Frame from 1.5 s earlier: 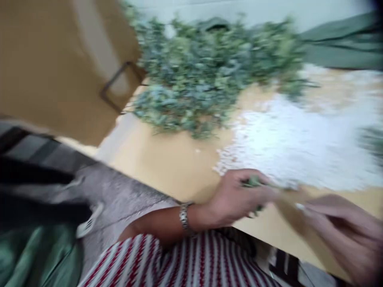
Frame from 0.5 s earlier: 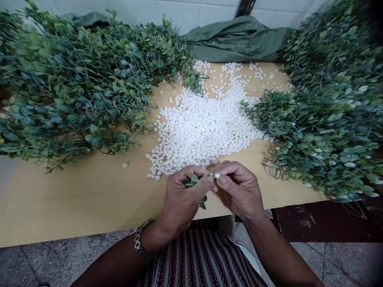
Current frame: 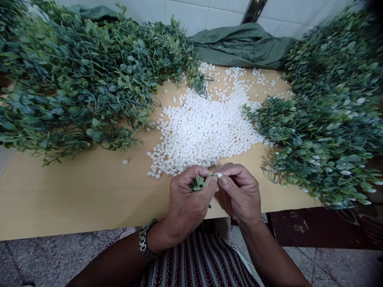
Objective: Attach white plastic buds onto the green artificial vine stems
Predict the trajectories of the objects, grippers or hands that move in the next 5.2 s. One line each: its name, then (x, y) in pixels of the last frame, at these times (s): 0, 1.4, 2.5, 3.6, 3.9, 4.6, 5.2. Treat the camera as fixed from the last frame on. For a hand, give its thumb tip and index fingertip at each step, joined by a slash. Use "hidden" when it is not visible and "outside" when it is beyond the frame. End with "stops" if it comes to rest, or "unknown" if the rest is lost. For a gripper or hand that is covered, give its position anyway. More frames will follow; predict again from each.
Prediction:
green artificial vine sprig: (199, 184) (205, 193) (218, 190) (224, 205) (206, 196) (204, 195) (207, 189)
white plastic bud: (219, 175) (224, 182) hidden hidden hidden hidden hidden
left hand: (214, 178)/(215, 188) (220, 183)/(225, 186) (228, 196)/(224, 180) (231, 199)/(232, 205) (207, 189)/(206, 192) (211, 185)/(212, 184) (213, 179)/(214, 180)
right hand: (220, 178)/(221, 178) (223, 188)/(223, 185) (231, 184)/(224, 184) (232, 198)/(232, 199) (223, 166)/(218, 165) (225, 178)/(228, 178) (227, 171)/(220, 166)

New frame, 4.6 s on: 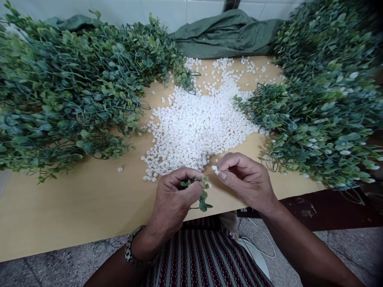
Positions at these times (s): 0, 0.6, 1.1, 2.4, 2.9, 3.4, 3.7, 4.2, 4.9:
green artificial vine sprig: (199, 194) (202, 188) (202, 190) (216, 173) (217, 180) (215, 189) (206, 192) (207, 192) (208, 189)
white plastic bud: (215, 170) (217, 162) (218, 166) (227, 166) (230, 171) (224, 178) (221, 179) (218, 176) (217, 175)
left hand: (205, 183)/(205, 182) (207, 176)/(208, 177) (207, 178)/(208, 180) (215, 172)/(223, 178) (218, 173)/(222, 176) (223, 183)/(223, 189) (211, 188)/(210, 195) (211, 180)/(212, 190) (211, 179)/(216, 188)
right hand: (219, 174)/(221, 174) (222, 166)/(215, 163) (227, 169)/(217, 168) (229, 168)/(227, 166) (230, 172)/(232, 172) (223, 183)/(222, 179) (219, 185)/(221, 177) (215, 179)/(219, 178) (216, 179)/(217, 179)

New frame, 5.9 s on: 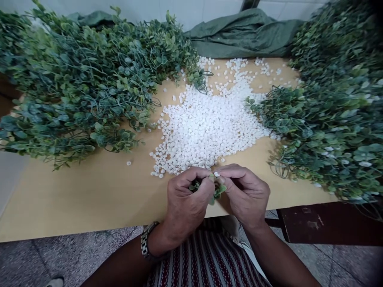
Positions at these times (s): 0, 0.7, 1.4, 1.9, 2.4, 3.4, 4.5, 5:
green artificial vine sprig: (209, 188) (215, 190) (195, 181) (207, 191) (216, 189) (222, 187) (223, 188) (230, 192)
white plastic bud: (217, 174) (222, 174) (225, 167) (228, 172) (232, 179) (237, 178) (233, 177) hidden
left hand: (210, 180)/(217, 187) (214, 180)/(220, 188) (191, 171)/(193, 178) (206, 183)/(210, 193) (218, 184)/(225, 195) (228, 183)/(234, 194) (228, 180)/(234, 191) (237, 194)/(233, 166)
right hand: (217, 178)/(217, 177) (222, 177)/(223, 177) (234, 169)/(233, 168) (231, 170)/(222, 170) (232, 180)/(234, 183) (238, 180)/(240, 182) (233, 186)/(232, 181) (239, 194)/(234, 194)

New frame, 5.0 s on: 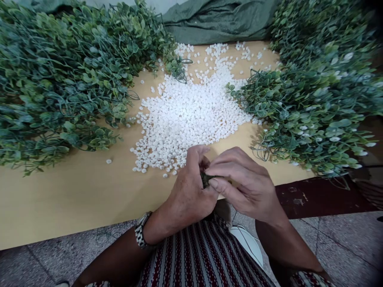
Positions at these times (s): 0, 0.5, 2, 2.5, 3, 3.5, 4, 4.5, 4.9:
white plastic bud: hidden hidden hidden hidden hidden hidden (221, 172) (213, 170) (207, 168)
white plastic bud: hidden hidden (213, 167) (213, 165) (211, 166) (210, 168) (220, 162) (213, 166) (215, 166)
left hand: (216, 181)/(210, 154) (210, 178)/(214, 182) (211, 175)/(211, 181) (213, 172)/(210, 180) (211, 173)/(208, 181) (211, 170)/(210, 179) (200, 167)/(195, 169) (208, 172)/(203, 164) (211, 172)/(209, 175)
right hand: (214, 180)/(207, 180) (216, 175)/(214, 182) (213, 168)/(216, 170) (214, 166)/(216, 170) (214, 168)/(213, 170) (214, 175)/(209, 170) (221, 176)/(218, 157) (216, 172)/(212, 166) (211, 176)/(207, 171)

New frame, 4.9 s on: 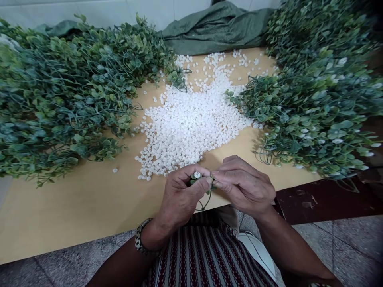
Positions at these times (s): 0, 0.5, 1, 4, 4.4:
green artificial vine sprig: (177, 79) (177, 79) (177, 79) (164, 67) (156, 151)
white plastic bud: (197, 175) (182, 173) (196, 181) hidden hidden
white plastic bud: (210, 176) (203, 174) (222, 184) hidden hidden
left hand: (214, 179)/(212, 182) (204, 175)/(202, 177) (211, 185)/(213, 188) (148, 172)/(157, 171) (154, 147)/(154, 139)
right hand: (214, 183)/(210, 179) (219, 176)/(214, 171) (221, 181)/(219, 179) (174, 74)/(182, 81) (159, 165)/(180, 172)

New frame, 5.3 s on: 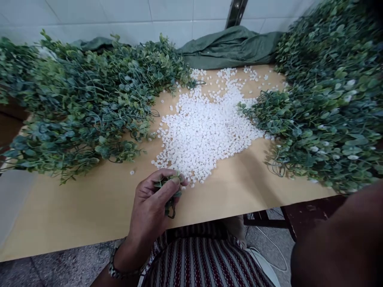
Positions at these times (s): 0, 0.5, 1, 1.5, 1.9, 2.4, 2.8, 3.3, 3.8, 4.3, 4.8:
green artificial vine sprig: (169, 191) (187, 185) (189, 188) (194, 186) (201, 188) (202, 188) (203, 187) (203, 188) (195, 186) (207, 188) (216, 195)
white plastic bud: hidden hidden hidden (220, 175) (220, 183) (221, 185) (220, 184) (217, 185) (210, 181) (220, 182) hidden
white plastic bud: hidden hidden hidden hidden hidden hidden hidden hidden hidden (228, 175) (221, 184)
left hand: (181, 179)/(179, 181) (203, 182)/(202, 182) (202, 187)/(204, 186) (206, 185)/(207, 189) (215, 191)/(216, 194) (215, 190)/(218, 195) (213, 190)/(217, 195) (212, 188)/(217, 192) (199, 191)/(197, 181) (209, 190)/(209, 193) (218, 190)/(225, 200)

